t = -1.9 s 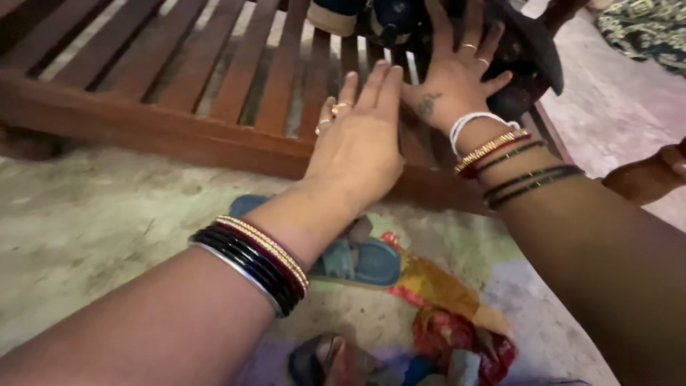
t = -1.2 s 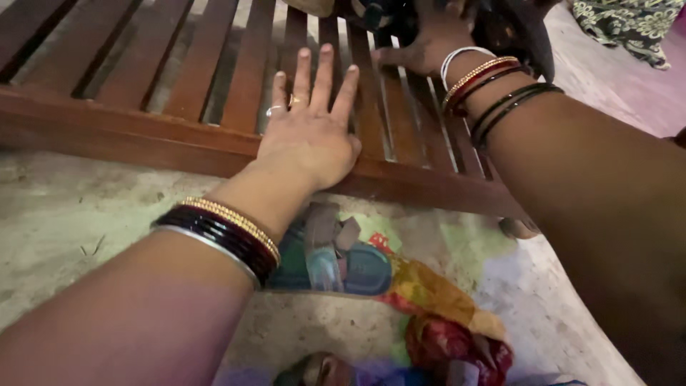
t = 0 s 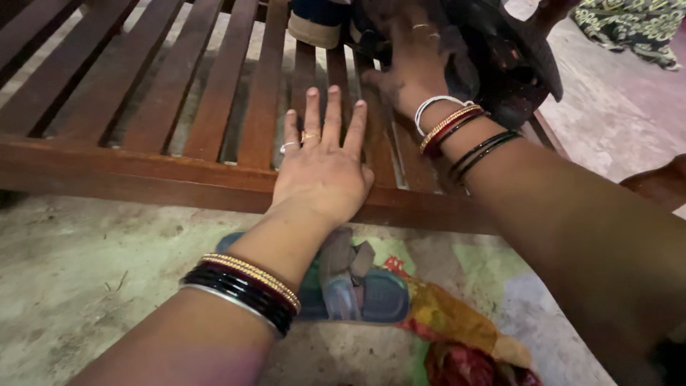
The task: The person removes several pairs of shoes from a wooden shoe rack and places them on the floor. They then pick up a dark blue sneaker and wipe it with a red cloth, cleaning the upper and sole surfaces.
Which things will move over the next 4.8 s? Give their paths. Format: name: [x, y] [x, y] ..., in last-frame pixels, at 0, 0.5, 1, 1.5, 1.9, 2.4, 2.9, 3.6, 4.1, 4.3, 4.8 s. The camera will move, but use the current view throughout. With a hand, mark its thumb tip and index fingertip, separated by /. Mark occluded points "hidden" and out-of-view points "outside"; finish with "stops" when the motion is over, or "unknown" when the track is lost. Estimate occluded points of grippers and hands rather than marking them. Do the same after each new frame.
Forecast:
tan-soled strap sandal: hidden [405, 16] [347, 103] [191, 129] outside [52, 291] stops
black sandal: [514, 48] [514, 48] [514, 48] [514, 48] [514, 48] [514, 48] [514, 48] [514, 48] [510, 38] [508, 38] [427, 73]
maroon dotted slip-on shoe: [517, 102] [517, 102] [517, 102] [517, 102] [517, 102] [517, 102] [517, 102] [517, 102] [529, 99] [534, 97] [552, 93]
left hand: [361, 168]/[357, 99] [359, 168]/[354, 98] [343, 194]/[316, 87] [129, 253]/[35, 158] unknown
right hand: [367, 71]/[394, 10] [416, 54]/[392, 27] [361, 174]/[344, 146] [170, 330]/[49, 202] unknown

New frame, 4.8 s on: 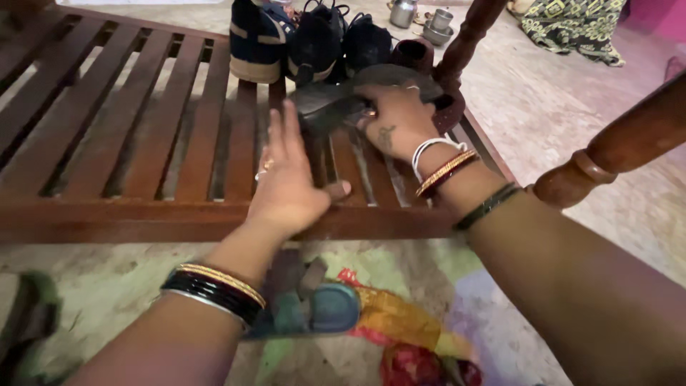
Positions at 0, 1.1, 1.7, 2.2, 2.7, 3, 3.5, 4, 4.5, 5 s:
black sandal: [359, 96] outside stops
maroon dotted slip-on shoe: [446, 107] [162, 262] [162, 262] [162, 262] [162, 262] [290, 190] [289, 185] [292, 195] [292, 204] [293, 268]
maroon dotted slip-on shoe: [413, 56] [413, 56] [413, 56] [413, 56] [413, 56] [413, 56] [414, 39] [409, 50] [399, 104] [397, 174]
navy sneaker with patterned heel: [367, 45] [367, 45] [367, 45] [367, 45] [367, 45] [367, 45] [367, 45] [369, 56] [375, 48] [345, 129]

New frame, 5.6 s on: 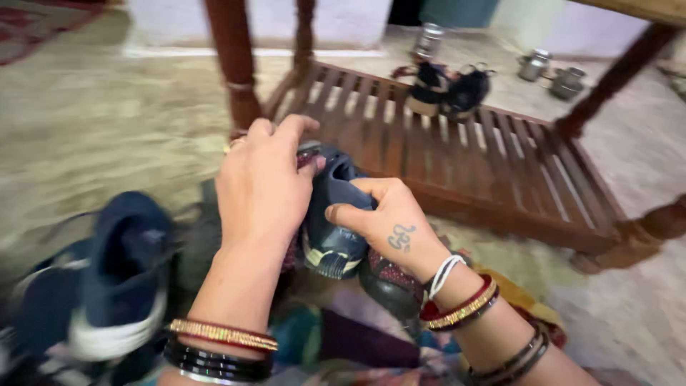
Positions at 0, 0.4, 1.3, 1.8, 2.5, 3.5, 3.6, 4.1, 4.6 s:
maroon dotted slip-on shoe: [298, 209] outside outside stops
maroon dotted slip-on shoe: [391, 277] [171, 275] [143, 319] stops
navy sneaker with patterned heel: [337, 212] [41, 226] outside stops
navy sneaker with pink stripes: [428, 89] [428, 89] [428, 89] [428, 89] [428, 89] [422, 89] [424, 92] [399, 106] [319, 161]
dark navy sneaker with white logo: [465, 92] [465, 92] [465, 92] [465, 92] [465, 92] [459, 90] [457, 96] [445, 82] [410, 155]
left hand: [319, 164]/[312, 132] outside [340, 170]/[333, 111] [420, 140]/[425, 109] [419, 163]/[419, 137] [417, 163]/[414, 144] [417, 163]/[414, 145] [406, 162]/[401, 120] [355, 214]/[313, 175]
right hand: [328, 215]/[324, 213] [14, 278]/[32, 248] [317, 162]/[318, 134] [421, 127]/[424, 97] [424, 97]/[442, 57] [424, 94]/[435, 66] [424, 90]/[433, 83] [406, 120]/[419, 131] [328, 192]/[340, 205]

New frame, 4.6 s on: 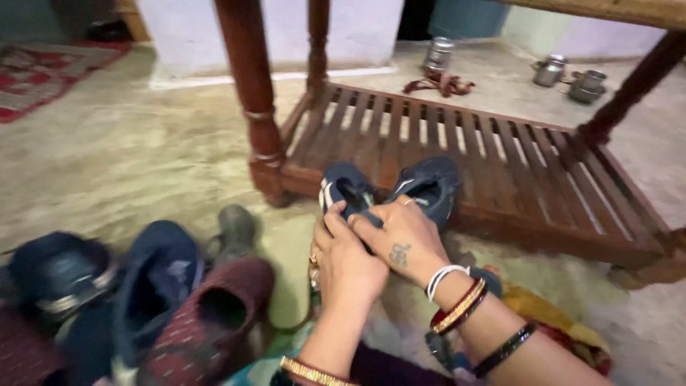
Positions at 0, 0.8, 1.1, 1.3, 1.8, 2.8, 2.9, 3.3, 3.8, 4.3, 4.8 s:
navy sneaker with pink stripes: [347, 195] [166, 237] [218, 285] stops
dark navy sneaker with white logo: [427, 191] [231, 203] [257, 221] stops
blue knit sneaker with white sole: [153, 292] [153, 292] [153, 292] [153, 292] [140, 298] [97, 317] [156, 285] [337, 222] [483, 249] [413, 279] [415, 280]
red and yellow cloth: [541, 320] [541, 320] [541, 320] [541, 320] [541, 320] [541, 320] [541, 320] [541, 320] [541, 320] [541, 320] [522, 299]
left hand: [378, 237]/[338, 203] [203, 262]/[159, 236] [209, 284]/[207, 232] [226, 279]/[240, 229] [171, 292]/[142, 250] [206, 280]/[192, 273] [261, 285]/[239, 293] [578, 331]/[529, 306] [464, 250]/[470, 257] [418, 277]/[416, 275] [407, 267]/[417, 271]
right hand: [353, 219]/[364, 229] [194, 270]/[185, 225] [226, 294]/[216, 236] [246, 262]/[234, 244] [176, 304]/[151, 288] [221, 232]/[196, 246] [267, 222]/[244, 253] [441, 236]/[399, 228] [542, 272]/[495, 215] [453, 292]/[453, 271] [515, 326]/[495, 286]

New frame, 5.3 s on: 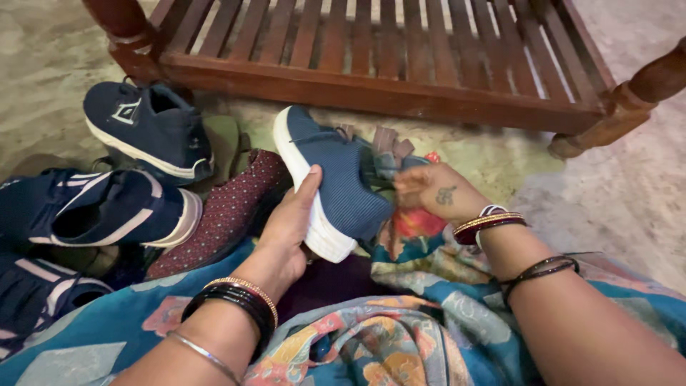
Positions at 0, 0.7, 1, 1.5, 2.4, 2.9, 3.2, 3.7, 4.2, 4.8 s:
blue knit sneaker with white sole: [330, 182] [318, 161] [333, 128] [314, 152] [263, 111] [306, 141] [389, 159] [372, 159] [377, 141] [345, 181]
red and yellow cloth: [420, 214] [391, 156] [304, 189] [324, 150] [302, 162] [382, 135] [449, 119] [428, 139] [408, 145] [389, 154]
left hand: [316, 169]/[331, 172] [309, 162]/[319, 162] [327, 184]/[330, 179] [321, 173]/[317, 156] [248, 128]/[290, 118] [276, 129]/[317, 127] [341, 151]/[394, 166] [330, 164]/[346, 169] [369, 188]/[353, 189] [306, 161]/[330, 161]
right hand: [404, 201]/[399, 188] [393, 143]/[391, 119] [320, 213]/[310, 173] [334, 190]/[359, 112] [337, 222]/[340, 183] [339, 193]/[349, 167] [437, 105]/[428, 107] [378, 156]/[387, 108] [376, 173]/[426, 109] [365, 184]/[404, 125]

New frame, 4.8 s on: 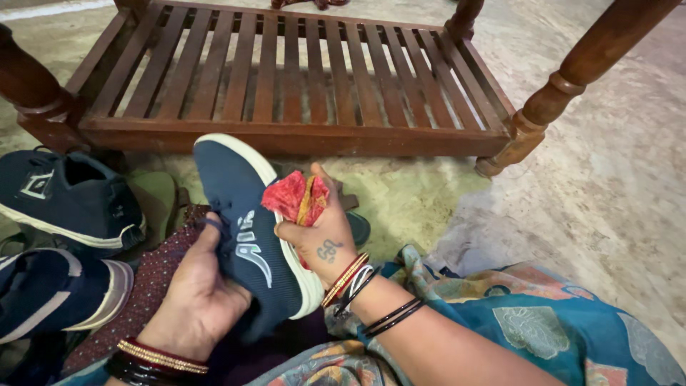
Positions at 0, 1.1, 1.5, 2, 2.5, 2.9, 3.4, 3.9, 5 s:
blue knit sneaker with white sole: [255, 231] [217, 211] [256, 227] [250, 237] [251, 227] [205, 192] [246, 207] [236, 243] [260, 248]
red and yellow cloth: [297, 198] [246, 178] [267, 154] [261, 163] [229, 200] [175, 257] [229, 178] [238, 151] [252, 149]
left hand: [216, 214]/[243, 210] [173, 198]/[226, 183] [207, 188]/[265, 186] [190, 200]/[256, 202] [192, 208]/[251, 197] [135, 192]/[219, 191] [194, 200]/[255, 177] [177, 213]/[236, 186] [181, 204]/[259, 203]
right hand: [281, 229]/[315, 165] [247, 241]/[246, 173] [268, 170]/[266, 130] [254, 172]/[259, 140] [230, 198]/[223, 174] [188, 275]/[189, 227] [218, 201]/[243, 163] [233, 172]/[235, 123] [243, 162]/[245, 126]

